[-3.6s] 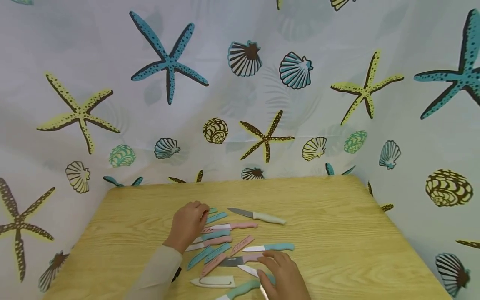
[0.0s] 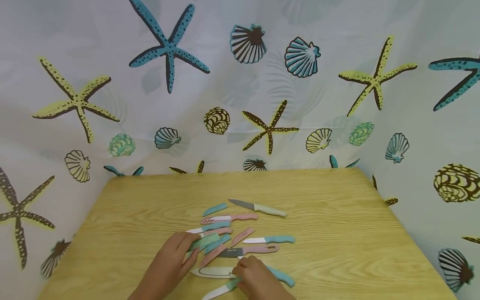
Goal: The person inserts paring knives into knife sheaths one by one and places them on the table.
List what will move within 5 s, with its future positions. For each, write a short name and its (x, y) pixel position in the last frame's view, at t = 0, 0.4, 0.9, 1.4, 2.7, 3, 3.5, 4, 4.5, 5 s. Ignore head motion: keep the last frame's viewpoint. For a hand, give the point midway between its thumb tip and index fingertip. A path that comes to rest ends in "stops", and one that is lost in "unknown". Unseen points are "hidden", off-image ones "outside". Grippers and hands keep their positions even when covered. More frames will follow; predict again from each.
green knife sheath: (204, 242) (204, 252) (201, 256) (202, 256) (203, 258) (207, 257) (213, 255) (216, 258) (224, 260) (229, 261)
green-handled paring knife: (230, 286) (229, 286) (228, 286) (228, 285) (252, 261) (252, 261) (255, 261) (254, 262) (250, 263) (249, 263)
left hand: (204, 240) (203, 251) (202, 253) (201, 254) (203, 254) (206, 252) (212, 249) (214, 251) (222, 253) (228, 255)
right hand: (237, 275) (236, 278) (235, 279) (237, 280) (259, 259) (259, 258) (261, 258) (260, 260) (258, 260) (256, 261)

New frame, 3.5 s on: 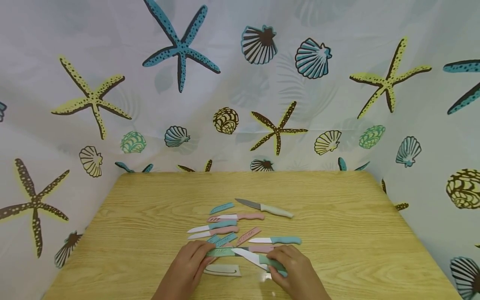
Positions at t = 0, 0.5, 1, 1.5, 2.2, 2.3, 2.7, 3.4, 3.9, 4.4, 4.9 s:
green knife sheath: (220, 253) (223, 256) (231, 258) (236, 259) (235, 257) (235, 259) (238, 255) (298, 214) (308, 229) stops
green-handled paring knife: (262, 260) (260, 261) (257, 261) (255, 261) (252, 261) (253, 263) (254, 261) (306, 231) (315, 246) stops
left hand: (219, 247) (222, 248) (229, 251) (235, 253) (234, 251) (234, 252) (235, 244) (216, 222) (214, 236) (214, 241) (215, 240)
right hand: (268, 257) (266, 260) (264, 260) (262, 260) (257, 260) (257, 260) (259, 258) (307, 238) (316, 253) (313, 253) (309, 248)

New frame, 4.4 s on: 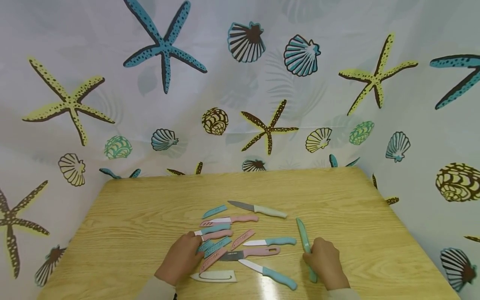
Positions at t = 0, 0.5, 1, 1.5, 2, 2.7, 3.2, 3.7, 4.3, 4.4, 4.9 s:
blue knife sheath: (205, 246) (205, 246) (205, 246) (205, 247) (205, 247) (199, 238) (202, 250) (202, 265) (195, 272) (198, 272) (205, 273)
left hand: (207, 247) (208, 246) (207, 246) (206, 244) (203, 242) (202, 234) (206, 244) (208, 258) (206, 259) (205, 260) (210, 260)
right hand: (308, 253) (304, 248) (302, 245) (284, 268) (280, 274) (276, 264) (272, 247) (257, 232) (232, 227) (227, 226) (221, 224)

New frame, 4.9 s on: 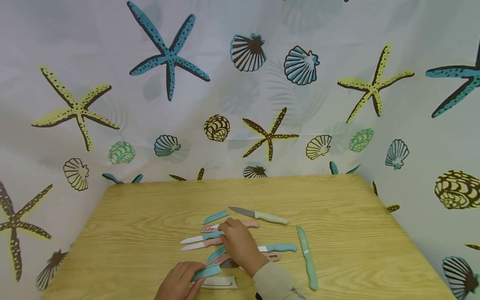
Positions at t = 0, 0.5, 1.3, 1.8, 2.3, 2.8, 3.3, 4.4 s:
blue knife sheath: (206, 272) (205, 275) (199, 275) (197, 276) (197, 277) (197, 278) (199, 276) (206, 274)
blue-handled paring knife: (205, 237) (205, 237) (204, 236) (203, 236) (203, 238) (202, 238) (205, 228) (255, 264)
left hand: (210, 265) (210, 267) (202, 270) (202, 269) (200, 270) (201, 270) (202, 269) (207, 267)

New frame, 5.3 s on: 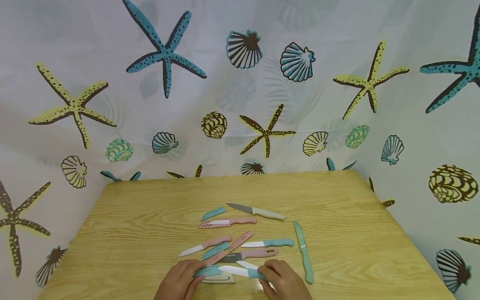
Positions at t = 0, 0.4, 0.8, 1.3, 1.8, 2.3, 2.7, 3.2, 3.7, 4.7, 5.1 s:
blue knife sheath: (208, 272) (208, 273) (209, 271) (215, 274) (221, 277) (222, 277) (224, 261) (277, 231) (309, 229) (308, 233) (308, 233)
blue-handled paring knife: (251, 273) (251, 275) (249, 273) (242, 275) (239, 276) (238, 277) (245, 265) (295, 245) (318, 245) (315, 250) (315, 250)
left hand: (208, 264) (210, 265) (211, 263) (217, 266) (224, 267) (224, 269) (217, 255) (207, 248) stops
right hand: (257, 267) (258, 268) (256, 267) (249, 268) (248, 272) (247, 273) (255, 263) (300, 246) (321, 251) (314, 246) (309, 253)

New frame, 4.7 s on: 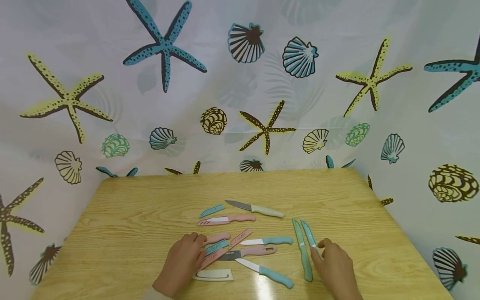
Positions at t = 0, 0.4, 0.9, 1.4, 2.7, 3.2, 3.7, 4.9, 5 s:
blue knife sheath: (215, 247) (215, 247) (215, 247) (217, 247) (218, 239) (210, 237) (209, 243) (213, 251) (210, 250)
pink-handled paring knife: (209, 241) (209, 241) (209, 241) (209, 241) (220, 231) (213, 235) stops
right hand: (313, 245) (309, 252) (306, 263) (303, 269) (295, 271) (293, 253) (278, 235) (270, 235) (270, 235)

